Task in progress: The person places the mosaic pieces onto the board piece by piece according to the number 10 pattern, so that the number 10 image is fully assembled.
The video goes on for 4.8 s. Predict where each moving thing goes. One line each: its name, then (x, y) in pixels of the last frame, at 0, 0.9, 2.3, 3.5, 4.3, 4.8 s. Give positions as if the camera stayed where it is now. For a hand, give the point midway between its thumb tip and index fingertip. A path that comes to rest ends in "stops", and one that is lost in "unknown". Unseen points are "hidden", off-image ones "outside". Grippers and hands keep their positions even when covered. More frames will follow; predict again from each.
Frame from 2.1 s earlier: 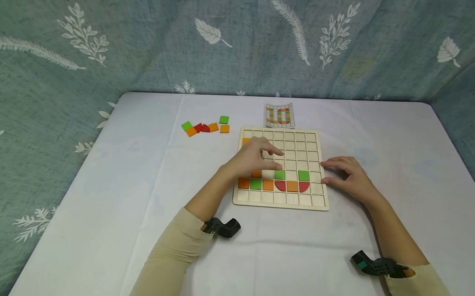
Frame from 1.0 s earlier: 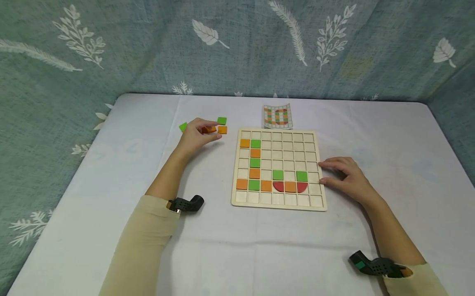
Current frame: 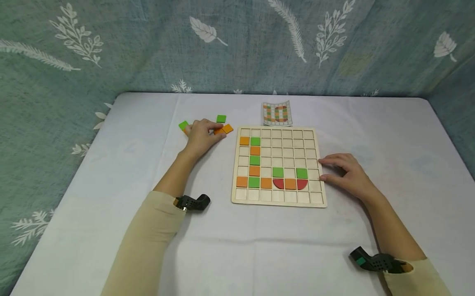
orange square tile: (220, 132) (221, 133) (270, 154) (278, 162) stops
left hand: (215, 130) (213, 133) (263, 153) (272, 160) (251, 145) (227, 132)

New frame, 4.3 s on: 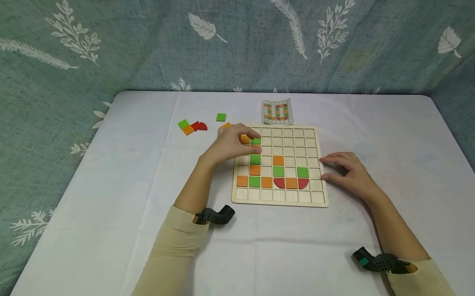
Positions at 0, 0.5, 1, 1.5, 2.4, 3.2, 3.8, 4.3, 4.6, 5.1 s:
orange square tile: (226, 126) (226, 126) (226, 126) (229, 130) (235, 136) (266, 149) (296, 157) (300, 161) stops
left hand: (251, 144) (226, 131) (219, 127) (220, 131) (225, 137) (255, 150) (285, 159) (290, 161) stops

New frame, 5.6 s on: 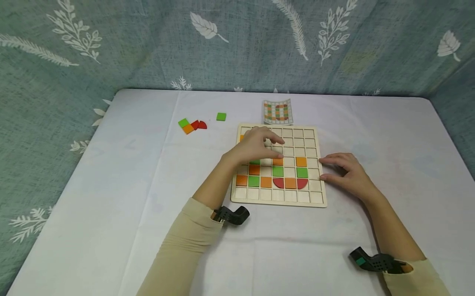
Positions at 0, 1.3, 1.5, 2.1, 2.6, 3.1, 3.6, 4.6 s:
green square tile: (221, 117) (221, 117) (221, 117) (223, 118) (226, 126) (242, 131) (260, 142) (278, 150)
left hand: (274, 150) (206, 120) (208, 117) (212, 117) (216, 128) (230, 133) (249, 144) (265, 148)

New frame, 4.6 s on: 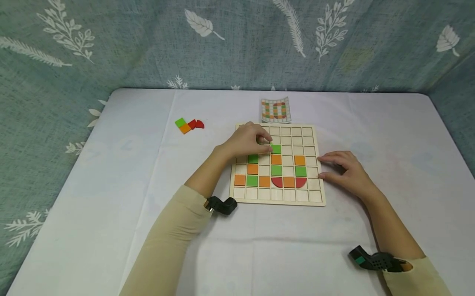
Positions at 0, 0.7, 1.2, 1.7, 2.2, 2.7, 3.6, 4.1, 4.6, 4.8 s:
red quarter-circle tile: (192, 124) (192, 124) (192, 124) (198, 128) (211, 143) (218, 144) (229, 139) (256, 137) (274, 139) (275, 137)
left hand: (263, 147) (229, 130) (192, 123) (192, 128) (199, 144) (210, 144) (223, 142) (249, 139) (267, 141) (269, 140)

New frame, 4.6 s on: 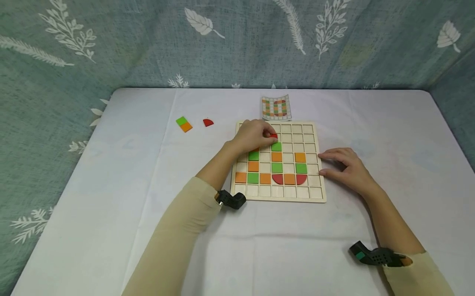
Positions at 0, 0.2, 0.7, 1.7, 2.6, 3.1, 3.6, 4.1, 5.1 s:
orange square tile: (186, 127) (186, 127) (186, 127) (186, 127) (186, 127) (187, 128) (195, 137) (203, 143) (233, 143)
left hand: (267, 138) (269, 138) (271, 137) (239, 126) (186, 123) (178, 130) (186, 137) (196, 144) (225, 144)

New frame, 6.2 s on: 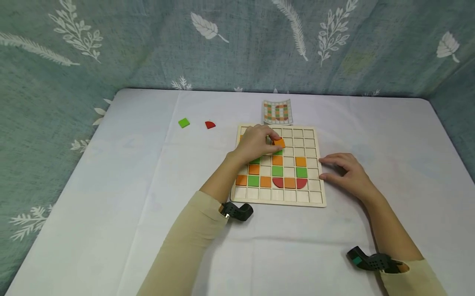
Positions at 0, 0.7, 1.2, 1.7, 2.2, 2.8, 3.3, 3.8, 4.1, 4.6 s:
red quarter-circle tile: (210, 125) (210, 125) (210, 125) (210, 125) (210, 125) (210, 125) (212, 127) (224, 127) (235, 128) (257, 131)
left hand: (272, 144) (281, 140) (272, 134) (241, 124) (207, 122) (200, 124) (202, 128) (213, 129) (225, 130) (247, 133)

